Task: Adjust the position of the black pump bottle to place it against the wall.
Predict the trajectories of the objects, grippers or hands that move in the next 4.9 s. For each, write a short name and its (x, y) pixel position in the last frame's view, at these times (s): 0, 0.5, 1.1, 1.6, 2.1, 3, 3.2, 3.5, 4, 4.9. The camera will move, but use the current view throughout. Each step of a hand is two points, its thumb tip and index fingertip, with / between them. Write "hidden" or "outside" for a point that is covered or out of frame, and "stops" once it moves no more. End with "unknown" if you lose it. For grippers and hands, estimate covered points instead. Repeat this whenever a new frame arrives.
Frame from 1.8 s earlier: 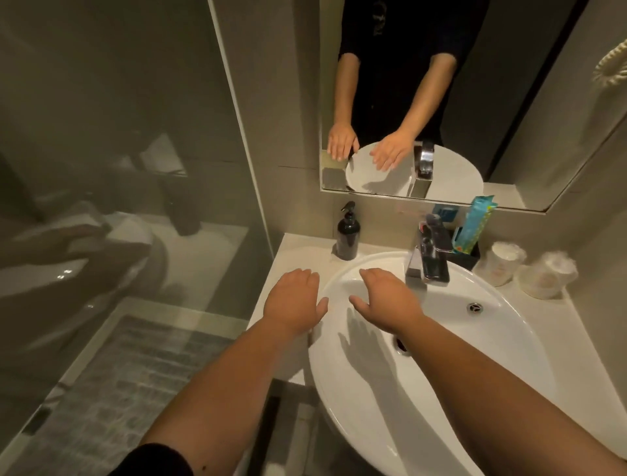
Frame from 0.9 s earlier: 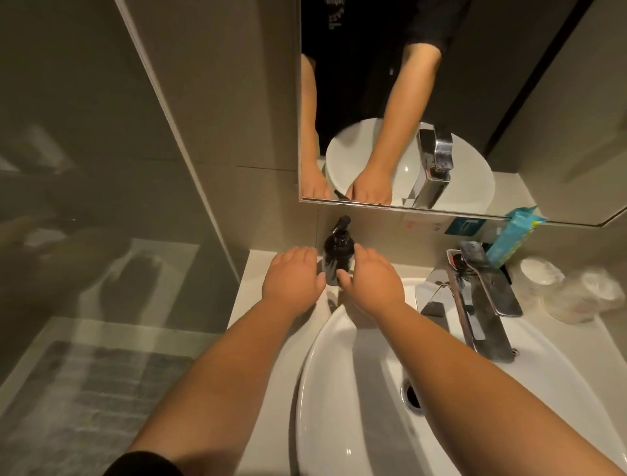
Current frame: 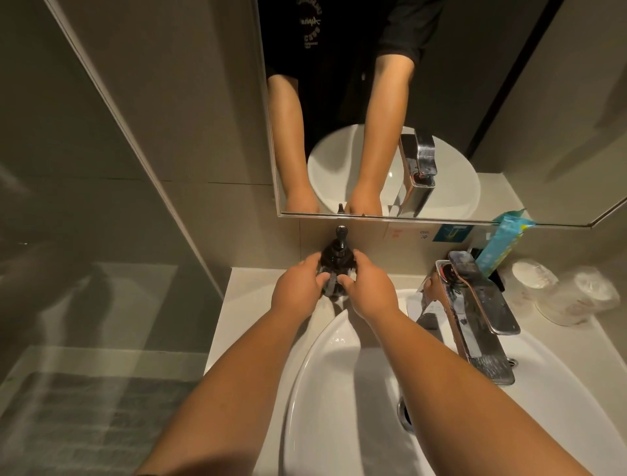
left hand: (326, 268)/(320, 250) (329, 268)/(324, 249) (330, 269)/(324, 251) (327, 269)/(321, 248) (327, 270)/(324, 251) (327, 270)/(323, 250) (327, 270)/(323, 249) (327, 269)/(323, 249) (329, 270)/(323, 249) (328, 343)/(315, 300)
right hand: (341, 273)/(351, 250) (342, 272)/(345, 257) (342, 272)/(347, 253) (366, 267)/(371, 253) (352, 236)/(345, 244) (344, 234)/(338, 242) (344, 235)/(338, 243) (345, 234)/(339, 242) (348, 235)/(343, 242) (339, 344)/(355, 293)

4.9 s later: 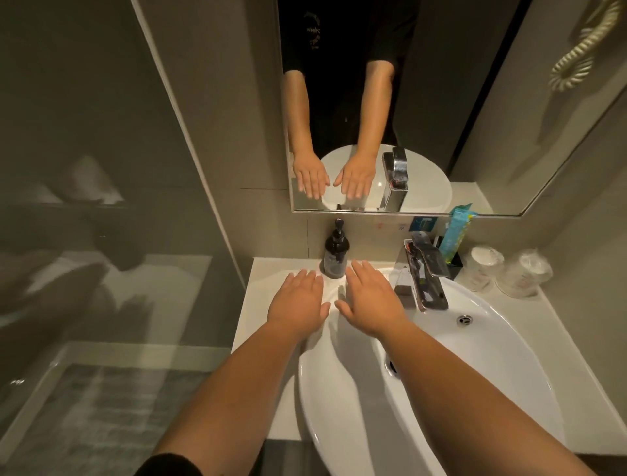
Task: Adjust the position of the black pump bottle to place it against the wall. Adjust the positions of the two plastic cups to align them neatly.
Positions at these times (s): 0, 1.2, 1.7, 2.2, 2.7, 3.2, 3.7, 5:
left hand: (328, 299)/(319, 271) (485, 444)/(466, 404) (548, 449)/(525, 399) (557, 429)/(535, 378) (524, 365)/(511, 325) (485, 316)/(481, 286) (484, 314)/(477, 288) (484, 315)/(475, 289)
right hand: (336, 298)/(348, 265) (513, 462)/(520, 392) (580, 468)/(590, 403) (586, 446)/(595, 384) (554, 383)/(567, 339) (517, 324)/(531, 292) (492, 270)/(497, 243) (529, 279)/(529, 260)

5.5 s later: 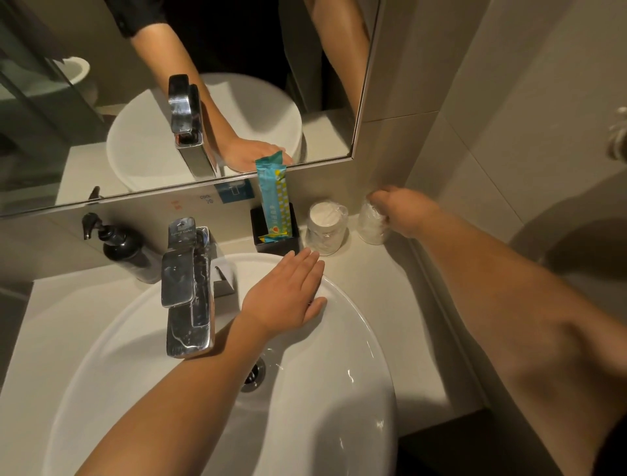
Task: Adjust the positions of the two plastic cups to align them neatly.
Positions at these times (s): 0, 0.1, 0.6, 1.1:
left hand: (325, 295)/(319, 261) (324, 295)/(318, 262) (325, 295)/(319, 260) (313, 322)/(301, 277)
right hand: (392, 215)/(373, 203) (392, 214)/(374, 202) (393, 222)/(374, 190) (368, 305)/(371, 258)

